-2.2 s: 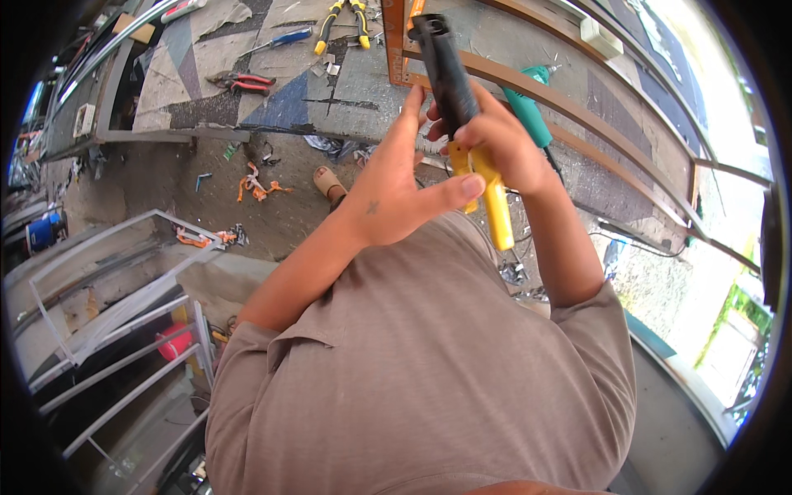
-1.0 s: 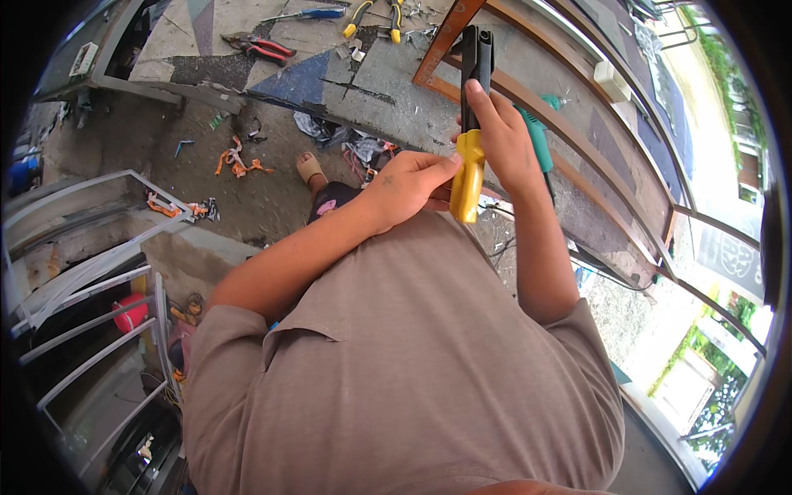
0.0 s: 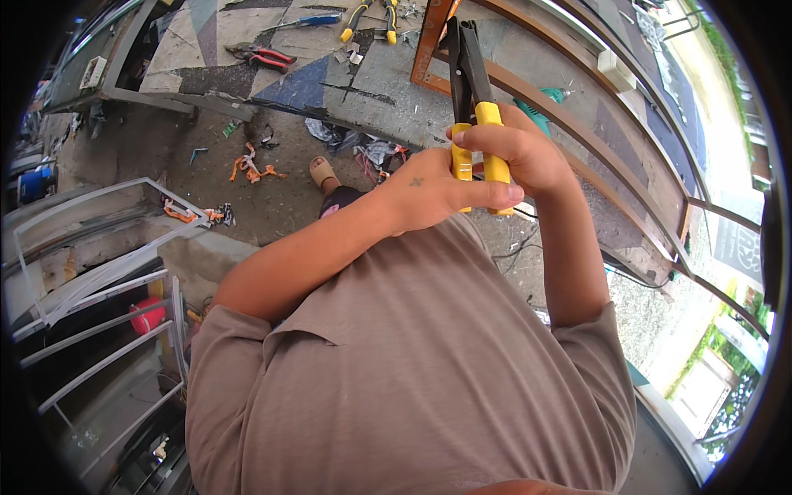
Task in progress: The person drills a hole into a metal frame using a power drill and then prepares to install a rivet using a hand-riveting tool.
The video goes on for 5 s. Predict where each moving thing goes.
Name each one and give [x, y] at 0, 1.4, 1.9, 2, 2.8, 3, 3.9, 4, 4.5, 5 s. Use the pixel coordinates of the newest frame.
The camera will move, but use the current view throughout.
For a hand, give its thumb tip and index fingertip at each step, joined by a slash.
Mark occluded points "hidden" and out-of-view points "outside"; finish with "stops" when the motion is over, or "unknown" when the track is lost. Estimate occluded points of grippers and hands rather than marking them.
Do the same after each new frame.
yellow-handled hand riveter: [475, 105] [319, 133] [257, 201] [272, 191] [439, 182] [448, 185] [449, 176] [451, 179] [443, 186] [442, 194]
small metal rivet: hidden hidden hidden hidden [550, 188] [554, 190] [543, 173] [534, 176] [548, 182] [540, 193]
left hand: [514, 196]/[493, 189] [292, 121]/[299, 115] [249, 199]/[240, 183] [271, 191]/[259, 174] [464, 220]/[458, 161] [474, 228]/[470, 168] [475, 213]/[466, 162] [476, 215]/[468, 164] [470, 223]/[462, 168] [469, 232]/[461, 175]
right hand: [462, 134]/[457, 131] [407, 145]/[418, 126] [457, 56]/[458, 52] [458, 54]/[460, 51] [541, 192]/[554, 157] [549, 190]/[561, 160] [553, 173]/[527, 158] [543, 173]/[517, 159] [561, 185]/[544, 160] [545, 195]/[530, 172]

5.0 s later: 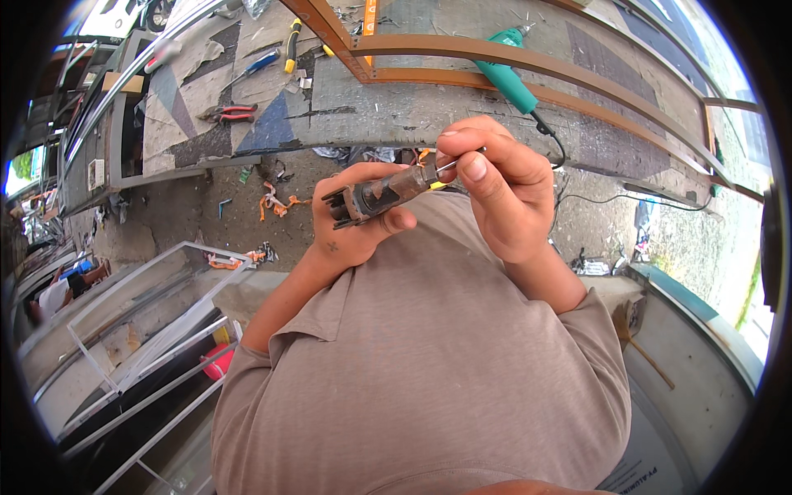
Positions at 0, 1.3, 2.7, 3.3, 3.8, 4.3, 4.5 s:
yellow-handled hand riveter: [381, 196] [331, 178] [343, 201] [340, 199] [391, 169] [316, 216] [303, 206]
green power drill: [504, 71] [504, 71] [507, 54] [532, 74] [515, 148] [479, 150] [430, 114]
small metal rivet: [455, 162] hidden hidden hidden hidden hidden [343, 204]
left hand: [419, 224]/[399, 168] [344, 186]/[322, 164] [353, 211]/[346, 187] [348, 206]/[343, 184] [390, 178]/[391, 162] [325, 222]/[320, 202] [305, 212]/[302, 191]
right hand: [462, 162]/[434, 144] [469, 97]/[497, 67] [479, 72]/[522, 78] [511, 104]/[541, 95] [517, 199]/[535, 169] [461, 221]/[471, 191] [427, 162]/[433, 155]

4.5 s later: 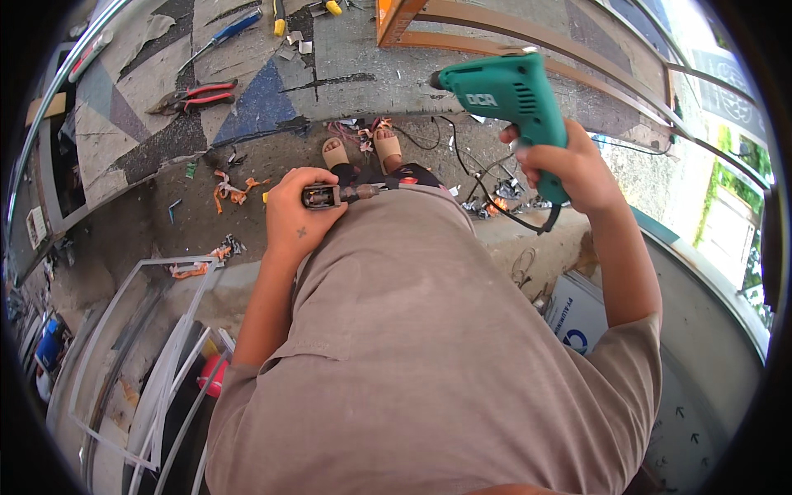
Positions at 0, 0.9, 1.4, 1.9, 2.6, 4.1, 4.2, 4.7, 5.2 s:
yellow-handled hand riveter: [334, 196] [282, 184] [266, 156] [302, 135] [459, 132] [464, 119] [464, 113] [457, 115] [454, 113]
green power drill: [514, 101] [442, 95] [485, 108] [465, 24] stops
small metal rivet: [385, 187] hidden hidden [319, 74] hidden hidden hidden hidden hidden
left hand: [336, 202]/[331, 179] [283, 190]/[275, 168] [281, 158]/[265, 148] [326, 120]/[314, 113] [472, 173]/[432, 145] [527, 165]/[518, 153] [533, 153]/[527, 142] [500, 143]/[512, 143] [525, 156]/[522, 147]
right hand: [526, 154]/[512, 141] [458, 136]/[465, 139] [528, 162]/[521, 116] [424, 123]/[448, 51] [441, 84]/[435, 112] [407, 83]/[443, 88] [403, 81]/[443, 89] [413, 117]/[441, 84] [406, 111]/[429, 95]

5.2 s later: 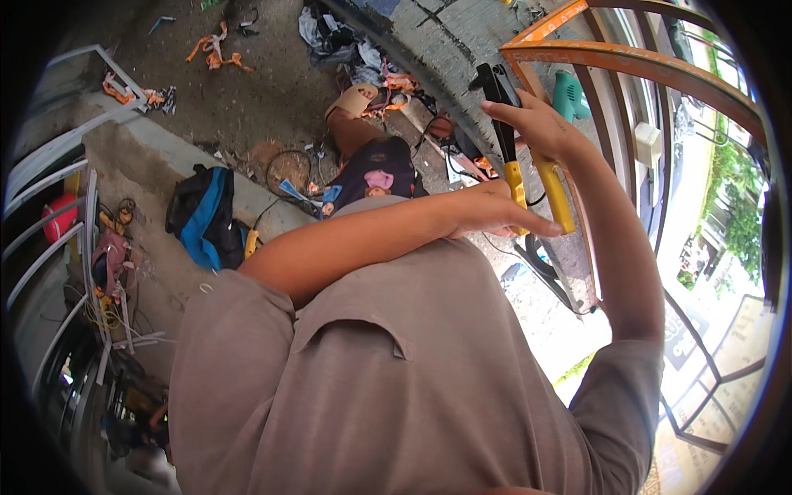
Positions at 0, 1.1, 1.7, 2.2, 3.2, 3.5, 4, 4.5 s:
yellow-handled hand riveter: [516, 148] [504, 154] [467, 145] [102, 79] [61, 130] hidden hidden hidden
left hand: [550, 227]/[538, 220] [528, 204]/[510, 214] [314, 206]/[327, 170] [77, 142]/[113, 116] [77, 138]/[71, 153] unknown
right hand: [484, 110]/[499, 119] [487, 124]/[508, 127] [454, 99]/[464, 118] [114, 65]/[174, 51] outside/[529, 12] outside/[483, 2] [494, 109]/[521, 130] [541, 112]/[556, 121]

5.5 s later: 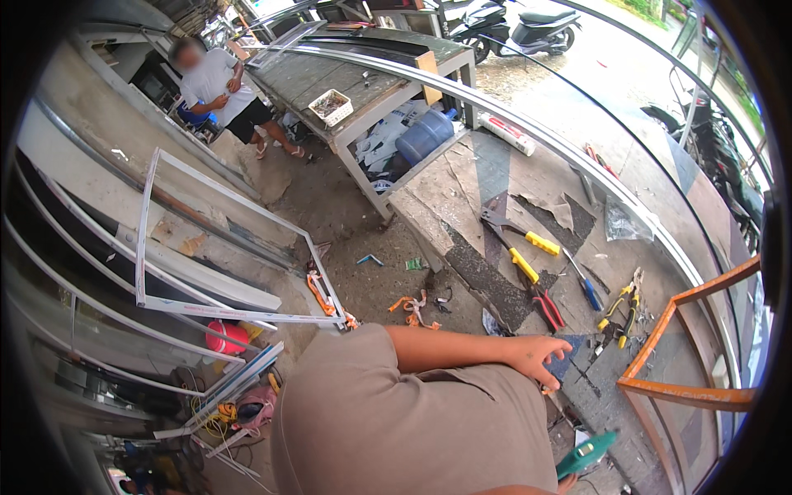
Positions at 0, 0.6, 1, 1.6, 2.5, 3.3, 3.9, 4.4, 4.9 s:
green power drill: [584, 455] [584, 337] [605, 333] [534, 342] [558, 333] [584, 320] [576, 322] [572, 330] [569, 331]
yellow and black pliers: [624, 309] [624, 309] [629, 303] [636, 292] [617, 311] [631, 304] [620, 307] [633, 313] [613, 314]
left hand: [556, 383]/[566, 352] [579, 365]/[588, 315] [581, 392]/[584, 336] [484, 405]/[523, 363] [513, 403]/[547, 360] [534, 387]/[562, 352] [534, 382]/[550, 360] [522, 387]/[553, 362] [519, 386]/[551, 363]
right hand: [558, 466]/[582, 465] [605, 337]/[600, 311] [648, 303]/[625, 278] [610, 288]/[630, 293] [624, 346]/[614, 320] [630, 354]/[646, 304] [615, 342]/[624, 307] [629, 338]/[644, 300] [610, 354]/[628, 310]

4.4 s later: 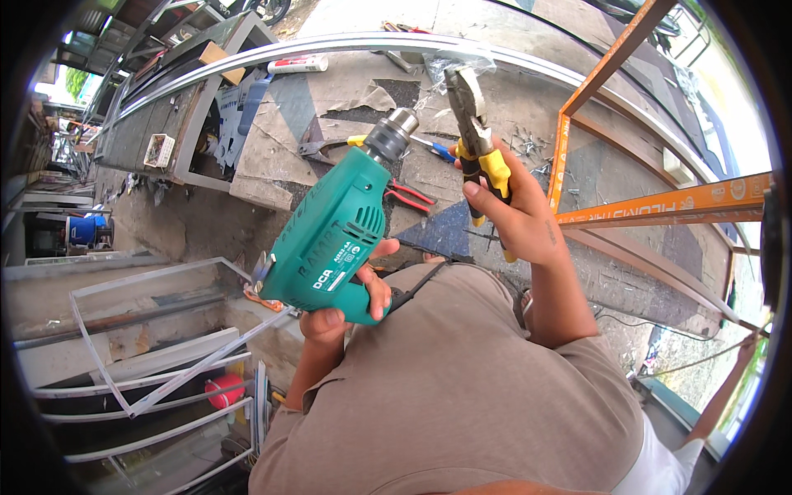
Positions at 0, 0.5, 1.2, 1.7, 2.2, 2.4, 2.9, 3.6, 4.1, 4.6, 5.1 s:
green power drill: [332, 235] [329, 237] [338, 240] [340, 248] [335, 249] [330, 252] [332, 256] [337, 261] [337, 265] [338, 255] [342, 247]
yellow and black pliers: [480, 153] [452, 169] [459, 168] [470, 169] [449, 182] [446, 187] [463, 182] [461, 187] [463, 183] [466, 172] [472, 170]
left hand: [333, 316]/[367, 269] [331, 317]/[368, 271] [349, 316]/[371, 282] [342, 325]/[370, 289] [339, 329]/[375, 276] [338, 329]/[372, 281] [336, 331]/[372, 283] [342, 339]/[373, 295] [342, 340]/[366, 308] [343, 331]/[367, 300] [346, 326]/[370, 294]
right hand: [467, 188]/[472, 134] [454, 218]/[452, 156] [450, 214]/[451, 158] [454, 205]/[459, 149] [447, 227]/[442, 168] [442, 229]/[438, 170] [464, 223]/[458, 171] [463, 234]/[452, 178] [454, 232]/[457, 167] [454, 216]/[459, 156] [457, 207]/[464, 149]

